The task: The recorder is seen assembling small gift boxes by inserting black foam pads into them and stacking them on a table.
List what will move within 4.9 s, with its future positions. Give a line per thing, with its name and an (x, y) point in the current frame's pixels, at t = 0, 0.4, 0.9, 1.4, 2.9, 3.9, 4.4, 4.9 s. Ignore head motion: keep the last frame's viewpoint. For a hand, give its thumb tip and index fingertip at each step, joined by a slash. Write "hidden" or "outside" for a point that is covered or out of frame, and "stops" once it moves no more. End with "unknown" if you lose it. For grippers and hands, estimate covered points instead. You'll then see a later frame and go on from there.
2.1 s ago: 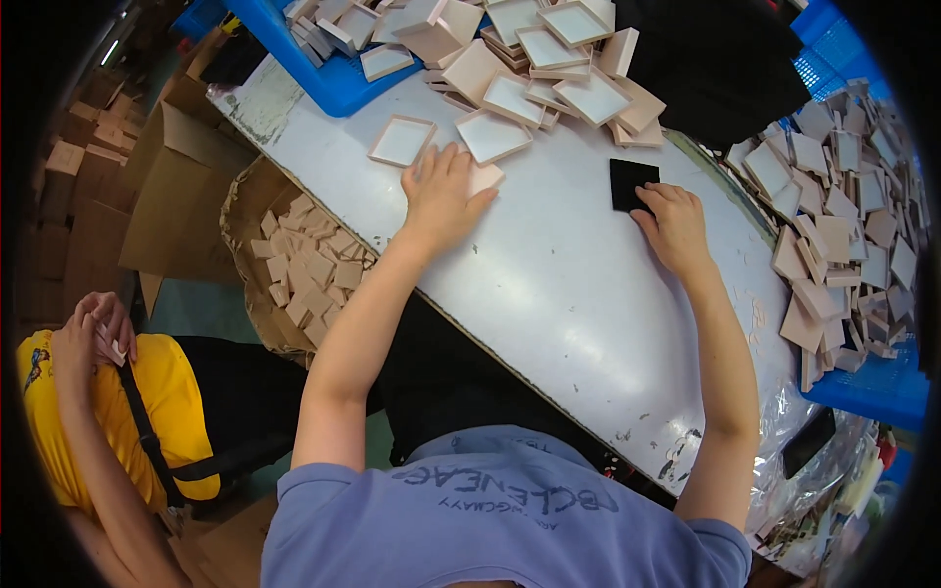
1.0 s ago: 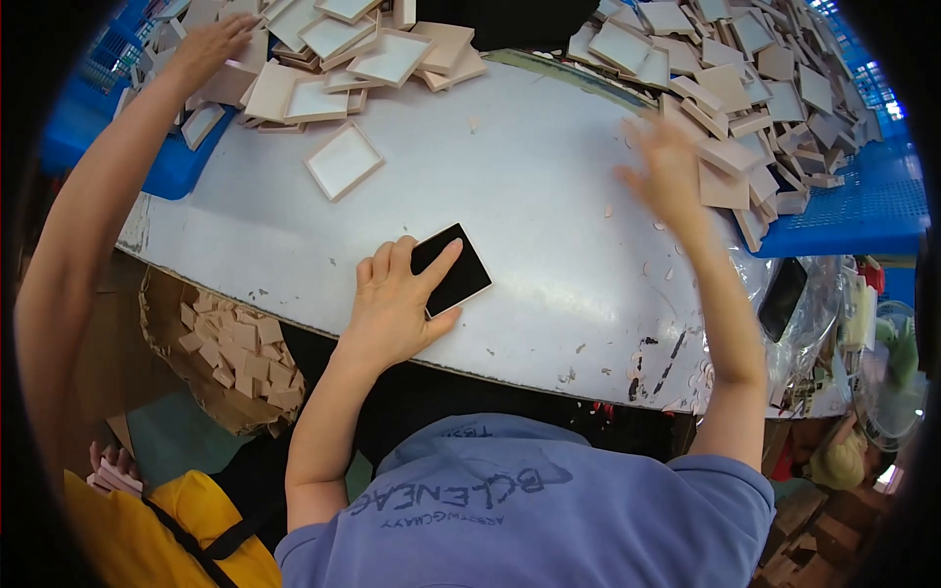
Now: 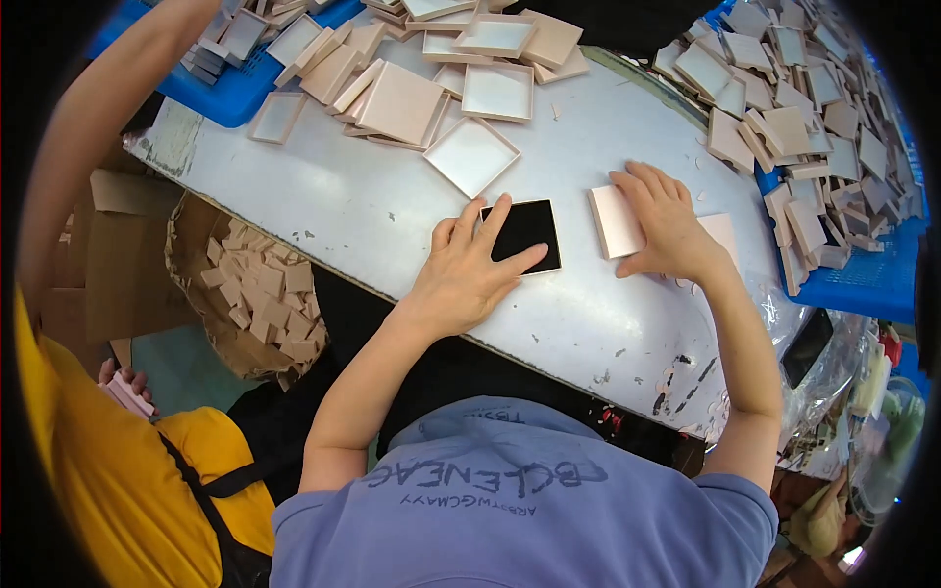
pink box lid: (619, 220) (535, 238) (538, 251) (548, 262) hidden hidden hidden hidden
pink box base: (472, 156) (472, 156) (472, 156) (524, 208) (540, 249) (547, 256) (531, 257) hidden
pink box lid: (716, 238) (716, 238) (716, 238) (716, 238) (716, 238) (710, 245) (544, 252) (545, 258)
left hand: (511, 278)/(541, 251) (522, 284)/(516, 200) (518, 276)/(520, 199) (516, 258)/(502, 248) (532, 296)/(515, 263) (540, 300)/(544, 227) (537, 304)/(519, 209) (477, 224)/(486, 126)
right hand: (624, 252)/(621, 181) (543, 288)/(526, 225) (550, 292)/(527, 230) (689, 10)/outside (668, 113)/(663, 91) (687, 264)/(722, 222) (552, 307)/(531, 243) (559, 298)/(540, 239)

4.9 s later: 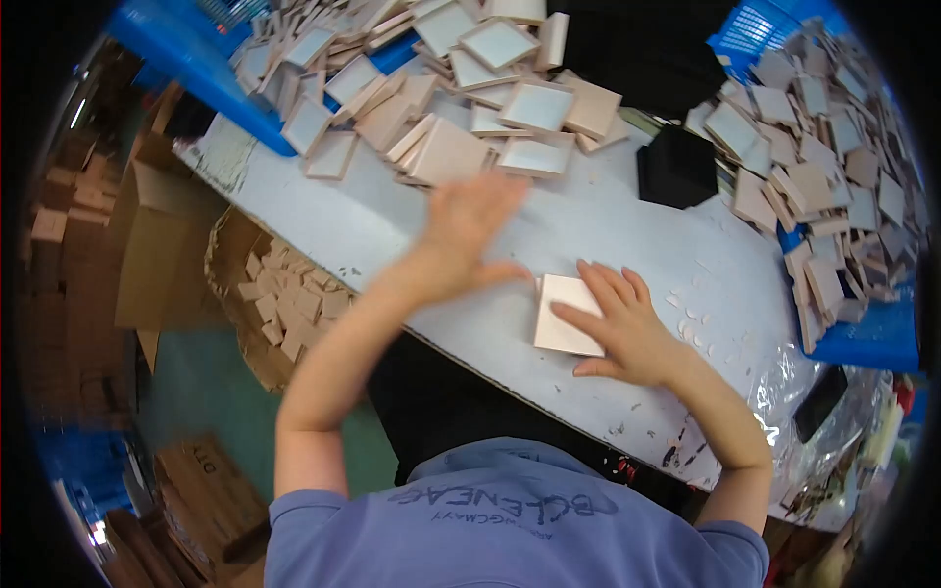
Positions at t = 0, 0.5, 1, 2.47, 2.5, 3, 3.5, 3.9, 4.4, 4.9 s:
pink box base: hidden (428, 147) (580, 405) (573, 314) (570, 315) (578, 313) (578, 314) (593, 316) hidden hidden
black foam pad: hidden (676, 152) (691, 163) (583, 312) (581, 313) (579, 312) (580, 312) (588, 315) hidden hidden
pink box lid: hidden hidden hidden hidden hidden (804, 272) (710, 242) (633, 294) (589, 311) (583, 309)
left hand: (511, 279)/(524, 188) (415, 182)/(482, 144) (534, 280)/(545, 259) (566, 354)/(560, 260) (566, 354)/(557, 260) (571, 359)/(588, 317) (566, 357)/(593, 340) (580, 359)/(573, 277) (572, 365)/(591, 280) (471, 216)/(461, 206)
right hand: (581, 352)/(568, 296) (677, 176)/(677, 167) (715, 201)/(716, 191) (599, 357)/(590, 339) (590, 361)/(582, 343) (809, 264)/(843, 250) (716, 284)/(732, 237) (649, 342)/(650, 268) (599, 365)/(585, 315) (682, 185)/(688, 169)

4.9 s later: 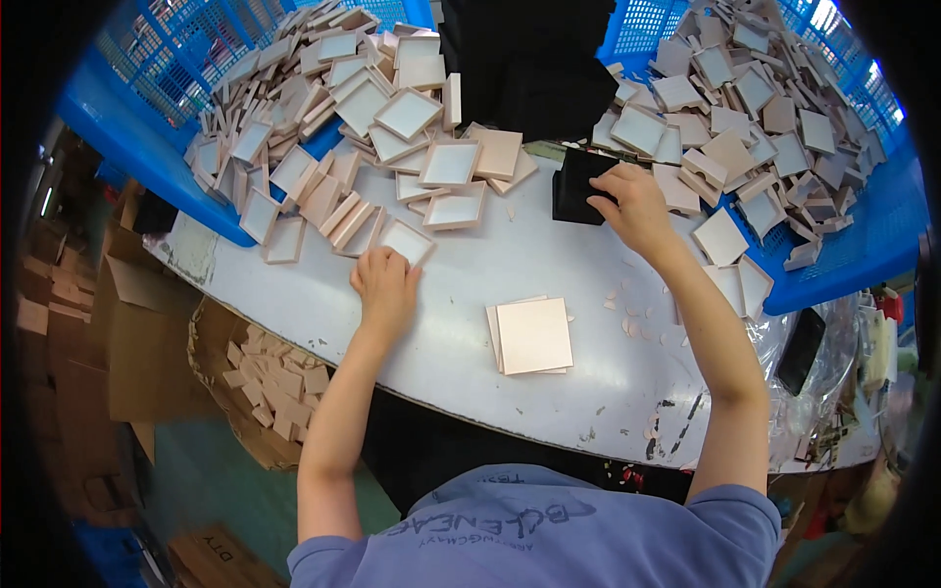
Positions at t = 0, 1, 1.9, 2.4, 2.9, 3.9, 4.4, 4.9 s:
pink box base: (404, 244) (543, 342) hidden hidden hidden hidden hidden hidden
black foam pad: (591, 176) (543, 340) hidden hidden hidden hidden hidden hidden
pink box lid: (722, 288) (722, 288) (535, 333) (541, 333) (541, 333) hidden hidden hidden
pink box base: hidden (371, 233) (371, 233) (371, 233) (474, 276) (543, 335) (518, 331) (529, 337)
black foam pad: hidden (590, 286) (590, 286) (590, 286) (593, 277) (546, 334) (517, 329) (535, 343)
pink box lid: (751, 287) (751, 287) (751, 287) (751, 287) (751, 287) (684, 301) (569, 309) (544, 285)
left hand: (414, 274)/(403, 267) (538, 389)/(515, 303) (533, 380)/(525, 300) (430, 268)/(403, 238) (450, 332)/(444, 323) (532, 383)/(537, 323) (525, 370)/(516, 310) (530, 373)/(484, 289)
right hand: (595, 197)/(597, 180) (571, 380)/(551, 361) (542, 383)/(524, 321) (580, 332)/(585, 270) (595, 310)/(601, 295) (670, 329)/(687, 321) (585, 258)/(589, 268) (540, 238)/(546, 251)

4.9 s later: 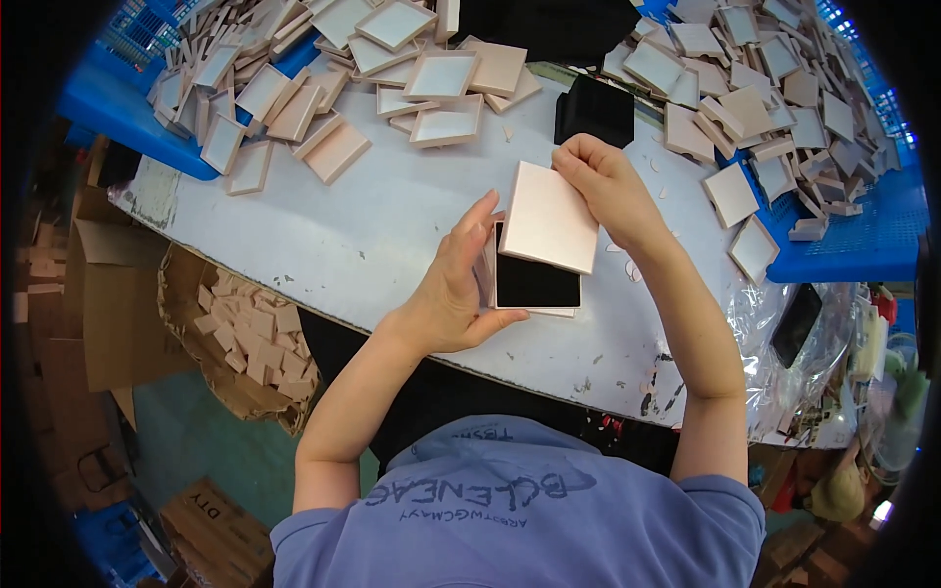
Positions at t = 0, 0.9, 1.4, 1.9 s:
pink box lid: (550, 216) (529, 267) hidden hidden
stack of closed pink boxes: hidden (521, 271) (201, 341) hidden
left hand: (525, 316)/(482, 216) (504, 314)/(525, 259) (225, 339)/(205, 353) (331, 168)/(312, 157)
right hand: (544, 164)/(550, 180) (530, 276)/(527, 215) (613, 134)/(615, 107) (611, 142)/(611, 124)

